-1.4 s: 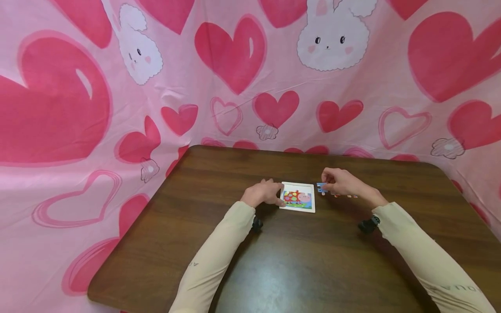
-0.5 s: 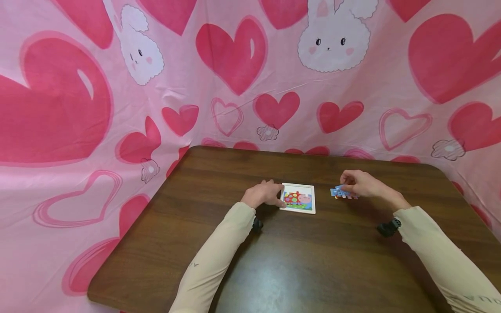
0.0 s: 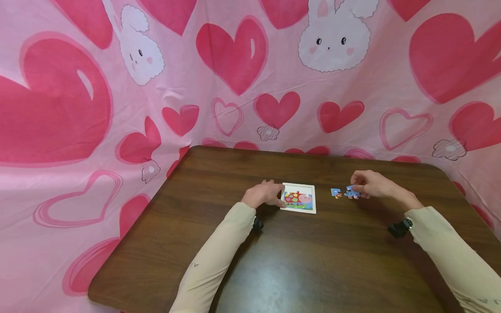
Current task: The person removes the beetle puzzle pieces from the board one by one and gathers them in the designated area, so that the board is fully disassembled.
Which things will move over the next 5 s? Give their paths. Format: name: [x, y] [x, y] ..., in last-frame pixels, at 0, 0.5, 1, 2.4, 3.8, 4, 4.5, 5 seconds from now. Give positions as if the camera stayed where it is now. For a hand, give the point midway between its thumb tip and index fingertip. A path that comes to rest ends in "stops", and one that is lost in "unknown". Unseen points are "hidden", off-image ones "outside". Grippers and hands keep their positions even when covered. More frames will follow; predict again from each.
blue corner puzzle piece: [352, 191] [361, 194] [366, 195] [370, 198] stops
right hand: [355, 189] [363, 191] [369, 193] [352, 189] [312, 190] [307, 192] [299, 193] [292, 196]

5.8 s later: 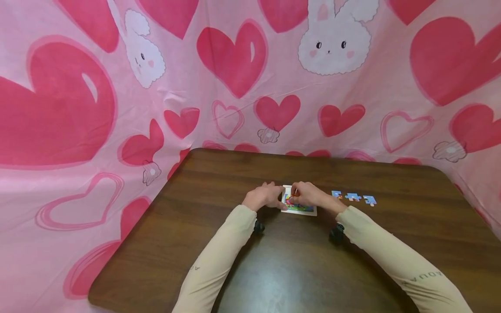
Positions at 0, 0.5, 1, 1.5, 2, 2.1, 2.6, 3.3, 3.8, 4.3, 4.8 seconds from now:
red spotted edge puzzle piece: [290, 200] [291, 196] [291, 194] [296, 193] [306, 193] [308, 193] [318, 195] [333, 200] [339, 204] [341, 208] [342, 208]
right hand: [292, 200] [292, 199] [289, 202] [294, 196] [307, 194] [308, 194] [319, 195] [335, 199] [341, 204] [344, 207] [346, 207]

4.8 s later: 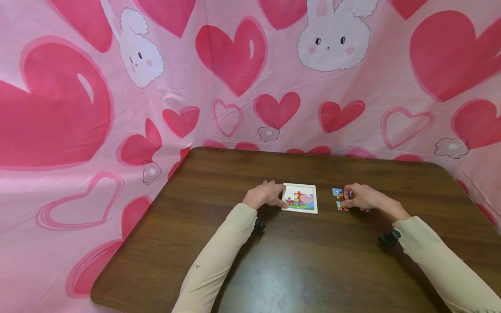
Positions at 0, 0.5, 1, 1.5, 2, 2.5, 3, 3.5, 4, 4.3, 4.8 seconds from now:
right hand: [347, 204] [336, 199] [320, 195] [310, 196] [301, 198] [298, 198] [298, 197] [299, 198] [299, 195] [299, 195] [300, 191]

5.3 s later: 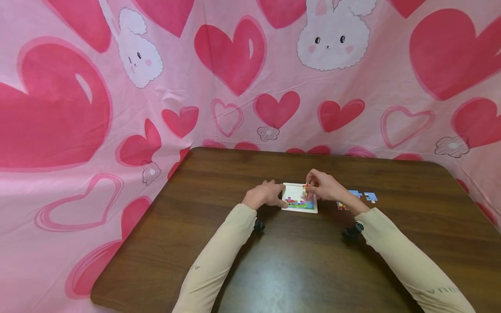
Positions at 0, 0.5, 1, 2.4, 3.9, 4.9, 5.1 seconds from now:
red and yellow center puzzle piece: [308, 190] [319, 192] [332, 194] [357, 205] stops
right hand: [308, 188] [320, 189] [333, 191] [359, 202] [345, 199] [319, 195] [316, 197]

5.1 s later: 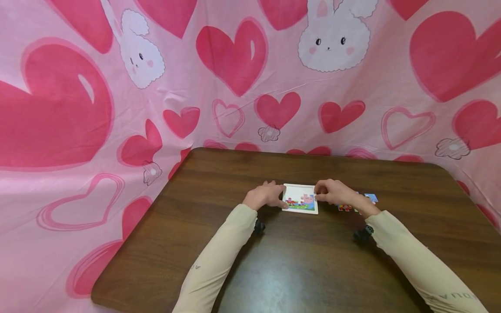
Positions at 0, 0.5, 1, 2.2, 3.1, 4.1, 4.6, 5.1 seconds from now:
pink puzzle piece: [308, 198] [308, 198] [307, 198] [308, 198] [317, 194] [348, 194] [360, 198] [368, 202]
right hand: [317, 198] [312, 200] [312, 199] [310, 201] [319, 197] [352, 197] [364, 199] [370, 202]

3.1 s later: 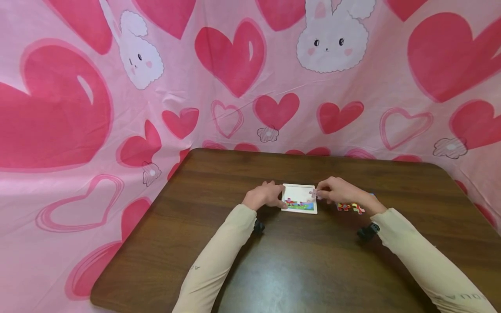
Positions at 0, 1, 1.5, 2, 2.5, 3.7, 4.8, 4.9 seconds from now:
pink puzzle piece: [315, 194] [346, 194] [359, 198] [367, 202] [368, 205] [375, 210] stops
right hand: [318, 197] [350, 197] [362, 199] [368, 201] [369, 203] [375, 210] [356, 201] [353, 199]

